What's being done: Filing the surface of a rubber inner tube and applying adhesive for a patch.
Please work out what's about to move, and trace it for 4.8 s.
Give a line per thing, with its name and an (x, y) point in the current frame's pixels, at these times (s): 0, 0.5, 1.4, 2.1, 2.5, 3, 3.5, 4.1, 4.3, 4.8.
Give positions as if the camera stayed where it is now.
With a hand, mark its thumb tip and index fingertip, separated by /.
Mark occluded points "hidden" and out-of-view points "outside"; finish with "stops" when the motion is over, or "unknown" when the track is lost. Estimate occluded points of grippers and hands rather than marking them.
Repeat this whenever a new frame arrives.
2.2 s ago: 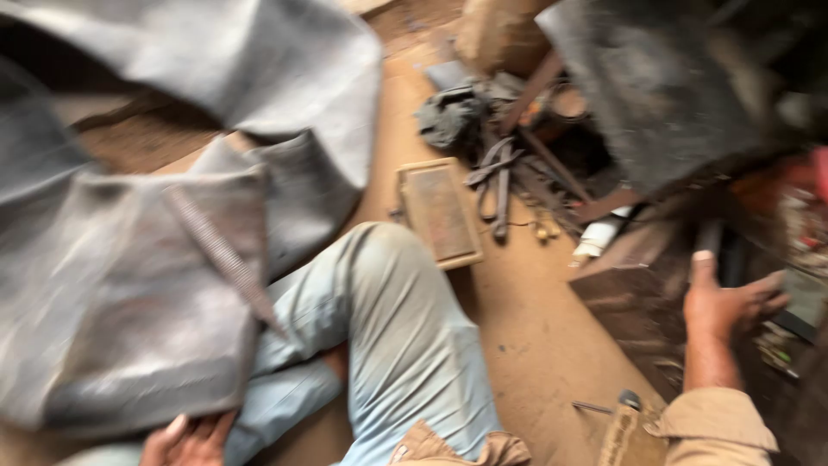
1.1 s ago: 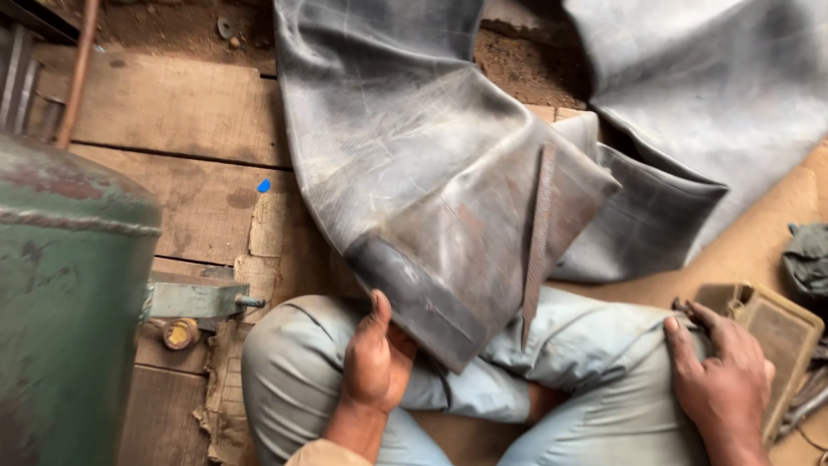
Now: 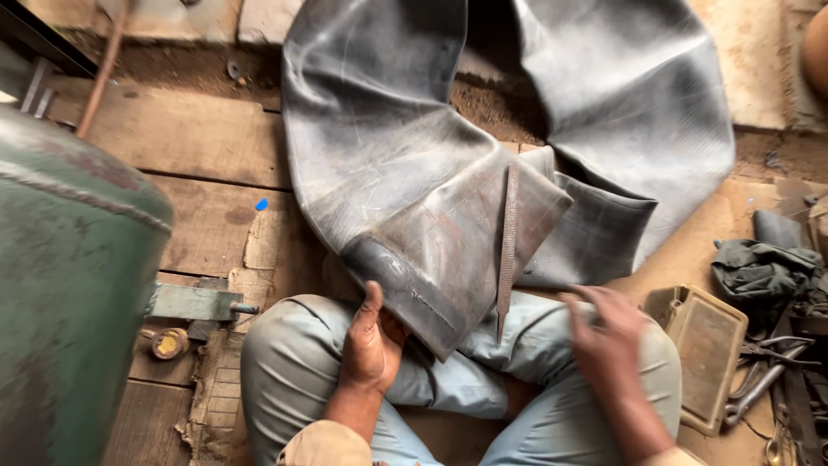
grey rubber inner tube: (440, 155) (445, 170) (449, 177) (440, 166) (429, 159) (443, 160) stops
flat metal file: (507, 250) (513, 249) (505, 247) (434, 256) (424, 264) (401, 260) (401, 253) (419, 260) (449, 258) (463, 263)
left hand: (371, 290)/(397, 277) (401, 316)/(405, 298) (411, 316)/(414, 304) (410, 309)/(411, 296) (407, 309)/(409, 295) (411, 309)/(413, 298) (409, 298)/(409, 288) (413, 308)/(416, 294) stops
right hand: (566, 298)/(575, 288) (509, 307)/(506, 299) (536, 269)/(510, 272) (460, 295)/(463, 264) (460, 309)/(456, 277) (441, 307)/(438, 277) (434, 294)/(432, 268) (452, 306)/(450, 275) (482, 308)/(481, 281) (489, 312)/(487, 284)

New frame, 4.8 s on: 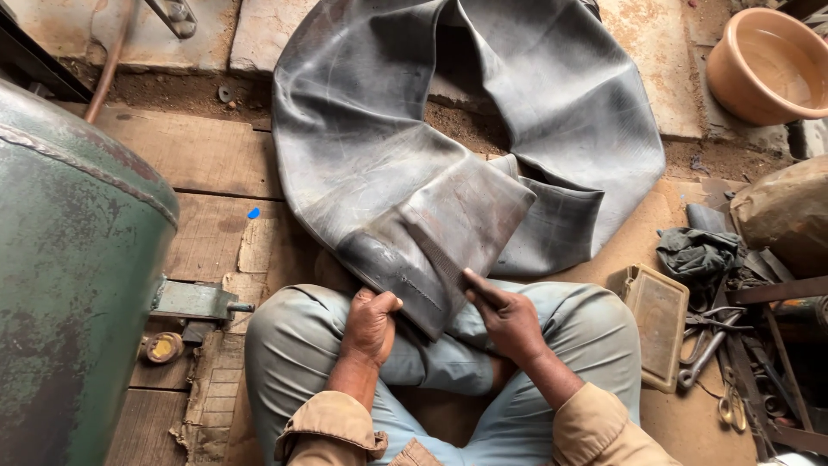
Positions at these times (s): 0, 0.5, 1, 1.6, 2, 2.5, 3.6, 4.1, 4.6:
flat metal file: (437, 256) (427, 260) (396, 260) (406, 259) (363, 264) (377, 245) (404, 277) stops
right hand: (463, 298)/(460, 273) (456, 299)/(452, 273) (430, 295)/(426, 268) (440, 296)/(436, 271) (407, 295)/(399, 270) (416, 285)/(413, 259) (432, 331)/(432, 304) (434, 331)/(436, 301) (434, 329)/(437, 299)

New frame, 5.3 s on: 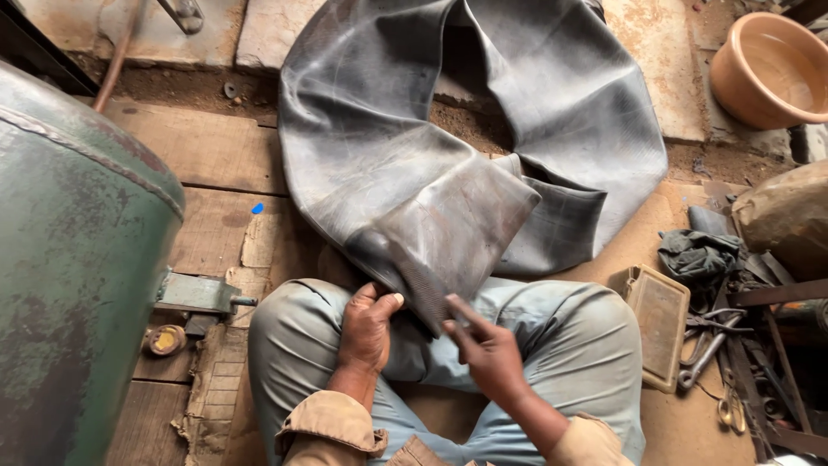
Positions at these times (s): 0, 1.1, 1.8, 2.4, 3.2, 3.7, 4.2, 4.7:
flat metal file: (422, 278) (436, 285) (434, 291) (433, 291) (403, 274) (417, 293) (423, 306) (422, 297)
right hand: (445, 327)/(445, 298) (474, 338)/(465, 304) (472, 348)/(463, 312) (469, 354)/(461, 316) (436, 322)/(431, 286) (448, 344)/(441, 306) (462, 362)/(450, 325) (463, 350)/(452, 316)

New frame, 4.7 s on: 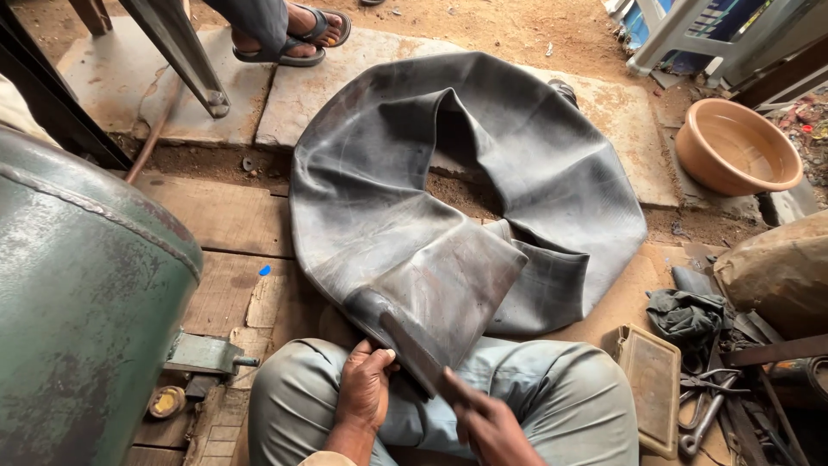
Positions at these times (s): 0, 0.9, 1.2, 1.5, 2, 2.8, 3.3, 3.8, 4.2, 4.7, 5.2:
flat metal file: (417, 355) (402, 299) (413, 357) (410, 294) (406, 303) (423, 328) (418, 309) (414, 301) (416, 335) (410, 353) (416, 348)
right hand: (458, 409)/(447, 374) (426, 343)/(422, 313) (452, 406)/(442, 370) (431, 339)/(427, 308) (432, 352)/(425, 321) (458, 374)/(452, 338) (441, 350)/(437, 317) (437, 339)/(436, 311) (446, 383)/(439, 352) (447, 409)/(435, 376) (451, 399)/(443, 367)

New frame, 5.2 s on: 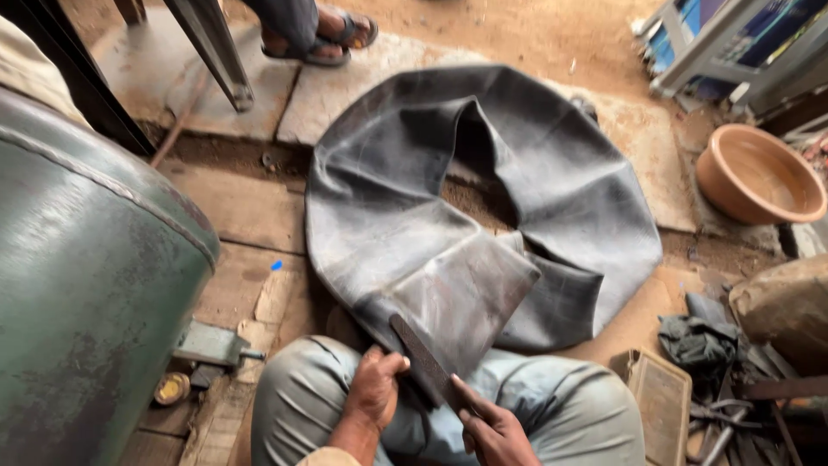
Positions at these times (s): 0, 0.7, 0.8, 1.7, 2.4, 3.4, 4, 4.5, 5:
flat metal file: (427, 361) (414, 337) (409, 312) (438, 358) (431, 341) (445, 348) (443, 364) (440, 338) (434, 314)
left hand: (403, 358)/(406, 348) (404, 361)/(409, 343) (404, 360)/(408, 344) (406, 359)/(408, 343) (406, 359)/(409, 347) (410, 365)/(417, 346) (408, 368)/(414, 355) (412, 373)/(420, 357) (413, 376)/(421, 362)
right hand: (460, 416)/(453, 383) (446, 386)/(440, 351) (437, 356)/(434, 325) (475, 413)/(466, 379) (459, 390)/(454, 356) (479, 395)/(471, 358) (475, 412)/(468, 379) (467, 384)/(465, 348) (453, 355)/(453, 321)

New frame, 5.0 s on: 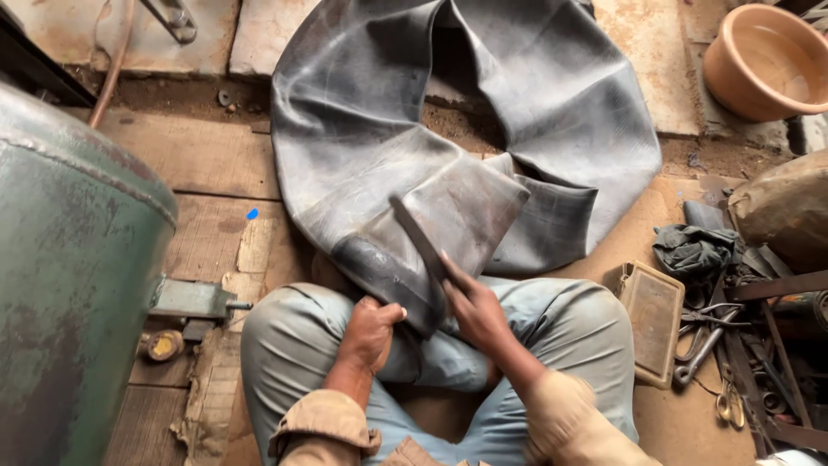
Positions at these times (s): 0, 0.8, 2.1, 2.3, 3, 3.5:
flat metal file: (423, 246) (441, 307) (406, 263) (423, 253) (442, 289) (440, 268)
left hand: (404, 311)/(412, 296) (413, 316)/(421, 307) (412, 317)/(420, 310) (412, 318)/(420, 307) (420, 323)/(424, 308) (419, 324)/(428, 309)
right hand: (445, 287)/(444, 252) (480, 359)/(471, 324) (439, 309)/(434, 273) (448, 296)/(445, 261) (478, 338)/(470, 305) (466, 310)/(463, 275)

